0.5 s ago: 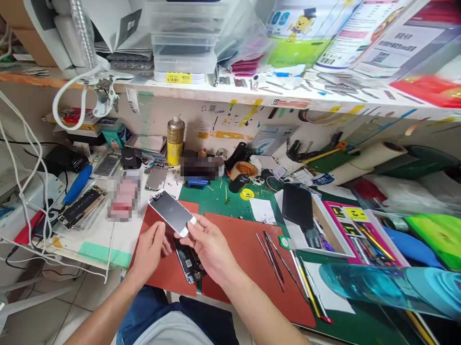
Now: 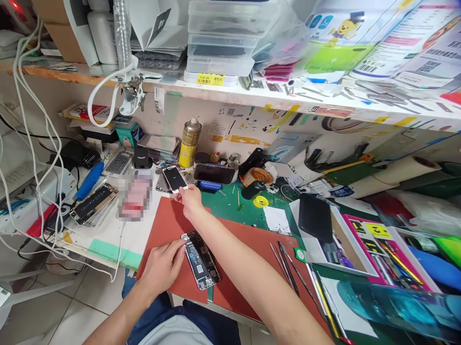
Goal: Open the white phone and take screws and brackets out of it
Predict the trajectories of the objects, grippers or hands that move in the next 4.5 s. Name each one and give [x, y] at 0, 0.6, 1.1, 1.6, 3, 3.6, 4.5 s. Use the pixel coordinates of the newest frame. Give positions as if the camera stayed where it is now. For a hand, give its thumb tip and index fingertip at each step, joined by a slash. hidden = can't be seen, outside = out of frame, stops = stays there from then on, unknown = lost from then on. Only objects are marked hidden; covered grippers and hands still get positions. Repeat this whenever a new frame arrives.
opened phone body with exposed battery: [200, 260] [200, 260] [200, 260] [202, 256] [200, 254] [194, 264] [199, 269]
left hand: [182, 249]/[188, 244] [182, 248]/[188, 245] [179, 245]/[185, 242] [185, 249]/[184, 245] [194, 255]/[195, 249] [183, 239]/[203, 242] [198, 245]/[202, 250]
right hand: [178, 180]/[179, 182] [177, 178]/[177, 181] [184, 191]/[184, 194] [210, 285]/[224, 276] [216, 279]/[201, 281] [224, 285]/[218, 281] [220, 283]/[208, 280]

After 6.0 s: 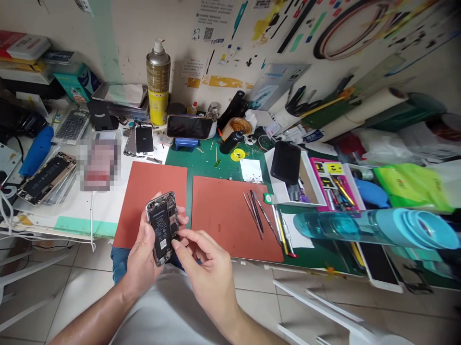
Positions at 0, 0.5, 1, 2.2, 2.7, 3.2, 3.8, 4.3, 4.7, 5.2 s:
opened phone body with exposed battery: [163, 228] [161, 229] [159, 224] [171, 188] [172, 189] [172, 189] [172, 189] [172, 194] [174, 197] [175, 199]
silver screwdriver with red cap: [287, 235] [287, 235] [287, 235] [287, 235] [287, 235] [289, 221] [258, 227] [231, 186] [207, 190] [199, 190]
left hand: [150, 220]/[157, 198] [150, 229]/[149, 201] [141, 208]/[162, 197] unknown
right hand: [178, 242]/[174, 238] [175, 238]/[172, 240] [184, 239]/[180, 236] [184, 199]/[177, 209] [248, 210]/[240, 216] [296, 229]/[287, 231] [257, 224]/[268, 230] [226, 183]/[245, 161] [202, 189]/[209, 173] [195, 192]/[199, 176]

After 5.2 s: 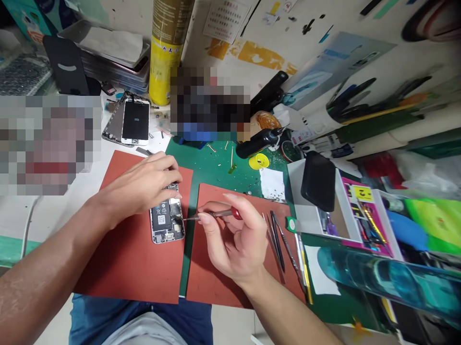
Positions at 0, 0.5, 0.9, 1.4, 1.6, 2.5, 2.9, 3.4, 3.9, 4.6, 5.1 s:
opened phone body with exposed battery: [166, 214] [166, 215] [166, 213] [166, 212] [167, 213] [166, 214] [166, 214] [165, 214] [165, 223] [165, 223] [168, 214]
silver screwdriver with red cap: [212, 215] [211, 216] [203, 219] [200, 222] [200, 222] [202, 223] [202, 224] [201, 227] [237, 199] [448, 303] [319, 293]
left hand: [177, 190]/[178, 187] [176, 191]/[176, 189] [175, 191]/[177, 187] [177, 193]/[177, 186] [176, 192]/[177, 186] [174, 191]/[176, 187] [174, 192]/[175, 187] [175, 191]/[176, 187] [187, 208]/[186, 209] [245, 206]/[236, 208] [189, 198]/[185, 191]
right hand: [204, 215]/[222, 194] [200, 215]/[216, 197] [193, 217]/[196, 217] [194, 216]/[202, 227] [191, 221]/[201, 228] [194, 223]/[195, 225] [195, 225]/[195, 228] [192, 225]/[198, 227] [228, 188]/[252, 192] [426, 275]/outside [290, 271]/[350, 292]

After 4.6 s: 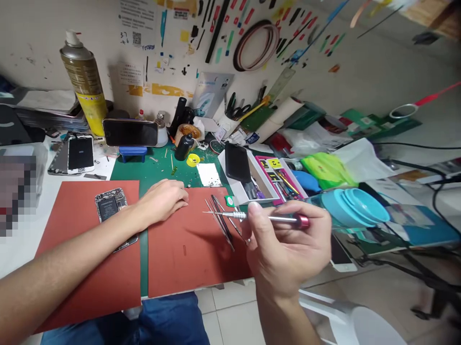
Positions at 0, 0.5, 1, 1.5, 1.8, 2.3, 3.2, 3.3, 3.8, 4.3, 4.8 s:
opened phone body with exposed battery: [114, 209] [122, 226] [128, 226] [128, 227] [120, 225] [113, 219] [123, 227] [123, 227] [113, 207] stops
silver screwdriver with red cap: [258, 218] [200, 239] [132, 226] [130, 230] hidden hidden [123, 225] [124, 224] [163, 206] [240, 225] [263, 235]
left hand: [188, 203]/[184, 206] [130, 206]/[129, 203] [123, 222]/[131, 201] [123, 221]/[130, 203] [123, 216]/[129, 200] [118, 202]/[127, 194] [122, 222]/[129, 201] [122, 222]/[129, 201] [135, 224]/[133, 224] [168, 212]/[164, 218] [184, 205]/[183, 210]
right hand: [245, 206]/[277, 214] [190, 233]/[206, 229] [131, 225]/[133, 226] [127, 233]/[125, 233] [120, 230]/[121, 240] [117, 228]/[114, 226] [118, 230]/[120, 230] [119, 229]/[122, 228] [154, 199]/[173, 200] [236, 213]/[258, 223] [259, 225]/[279, 234]

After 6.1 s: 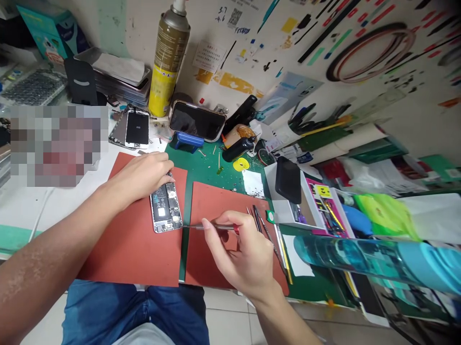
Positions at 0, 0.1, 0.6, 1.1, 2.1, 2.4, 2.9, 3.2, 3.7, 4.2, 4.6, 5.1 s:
opened phone body with exposed battery: [166, 205] [165, 205] [166, 206] [166, 206] [165, 205] [166, 205] [166, 205] [166, 206] [165, 182] stops
silver screwdriver with red cap: [210, 227] [210, 228] [195, 228] [197, 225] [200, 224] [202, 223] [204, 223] [232, 217] [247, 216] [293, 230] [320, 249] [307, 247]
left hand: [171, 178]/[165, 178] [171, 178]/[165, 178] [170, 178]/[166, 179] [170, 179]/[166, 178] [171, 186]/[169, 176] [171, 195]/[170, 176] [171, 195]/[170, 175] [177, 189]/[178, 180] [208, 210]/[205, 213] [242, 213]/[235, 220] [241, 209]/[229, 211] [214, 181]/[207, 177]
right hand: [208, 222]/[215, 227] [206, 223]/[214, 229] [200, 229]/[202, 246] [197, 229]/[203, 236] [198, 223]/[201, 228] [199, 224]/[202, 227] [199, 225]/[201, 223] [225, 211]/[241, 211] [251, 206]/[258, 212] [300, 221]/[303, 229] [319, 238]/[331, 248] [298, 243]/[317, 252]

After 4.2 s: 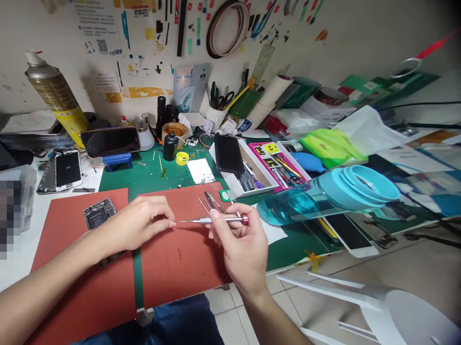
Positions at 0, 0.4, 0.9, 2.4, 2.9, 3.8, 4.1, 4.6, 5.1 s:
opened phone body with exposed battery: [102, 218] [102, 218] [102, 218] [114, 240] stops
silver screwdriver with red cap: [215, 219] [243, 228] [230, 231] [103, 256] [100, 262] [94, 260] [95, 261] [96, 258] [101, 257]
left hand: [173, 220]/[173, 228] [181, 213]/[179, 217] [130, 203]/[137, 198] [113, 219]/[105, 210] stops
right hand: [212, 210]/[228, 213] [236, 218]/[254, 222] [221, 231]/[240, 232] [112, 253]/[94, 249] [108, 262]/[91, 264] [97, 264]/[91, 271] [98, 261]/[92, 266] [99, 261]/[91, 264] [102, 260]/[93, 262]

